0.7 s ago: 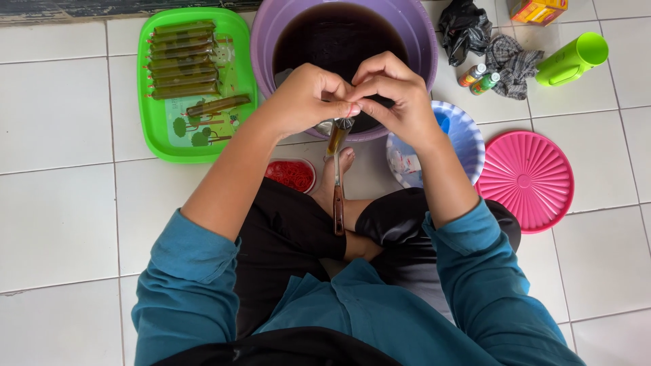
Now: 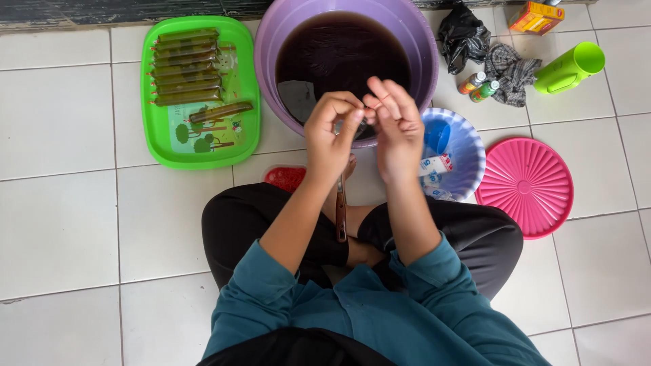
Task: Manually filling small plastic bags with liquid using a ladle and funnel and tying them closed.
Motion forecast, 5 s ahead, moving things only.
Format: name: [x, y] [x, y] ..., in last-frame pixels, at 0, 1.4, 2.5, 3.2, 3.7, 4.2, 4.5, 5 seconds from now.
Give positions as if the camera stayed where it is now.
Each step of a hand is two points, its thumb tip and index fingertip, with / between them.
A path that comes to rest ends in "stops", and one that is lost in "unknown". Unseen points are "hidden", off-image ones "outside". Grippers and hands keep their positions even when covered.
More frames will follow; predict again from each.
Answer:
small plastic bag of brown liquid: [358, 126] [348, 143] [338, 156] [343, 166] [336, 153] [342, 143] [348, 117] [340, 124]
red rubber band: hidden [362, 113] hidden [357, 147] [347, 136] [354, 118] [364, 107] [351, 106]
left hand: [360, 106]/[360, 116] [349, 103]/[353, 107] [350, 116]/[350, 106] [369, 155]/[368, 150] [354, 137]/[349, 140] [345, 103]/[349, 106] [349, 102]/[351, 106] [354, 124]/[345, 105]
right hand: [385, 110]/[386, 88] [366, 116]/[415, 34] [339, 141]/[380, 87] [355, 147]/[367, 112] [351, 128]/[346, 126] [380, 116]/[379, 117] [389, 107]/[391, 82] [356, 91]/[372, 53]

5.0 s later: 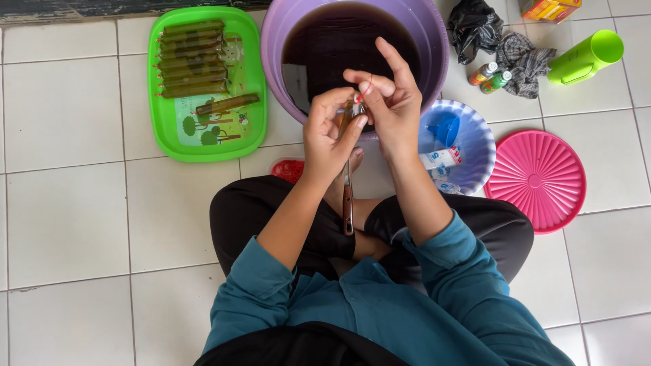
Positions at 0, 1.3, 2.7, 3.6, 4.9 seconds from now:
small plastic bag of brown liquid: [348, 116] [235, 122] [187, 112] stops
small plastic bag of brown liquid: [227, 104] [227, 104] [192, 101] [186, 103] [186, 103]
left hand: [361, 116]/[352, 97] [196, 118]/[196, 128] [232, 105]/[222, 97] [248, 101]/[220, 88] [364, 168]/[372, 167]
right hand: [364, 83]/[381, 43] [277, 162]/[274, 157] [299, 156]/[295, 153] [360, 134]/[354, 131] [408, 159]/[413, 155]

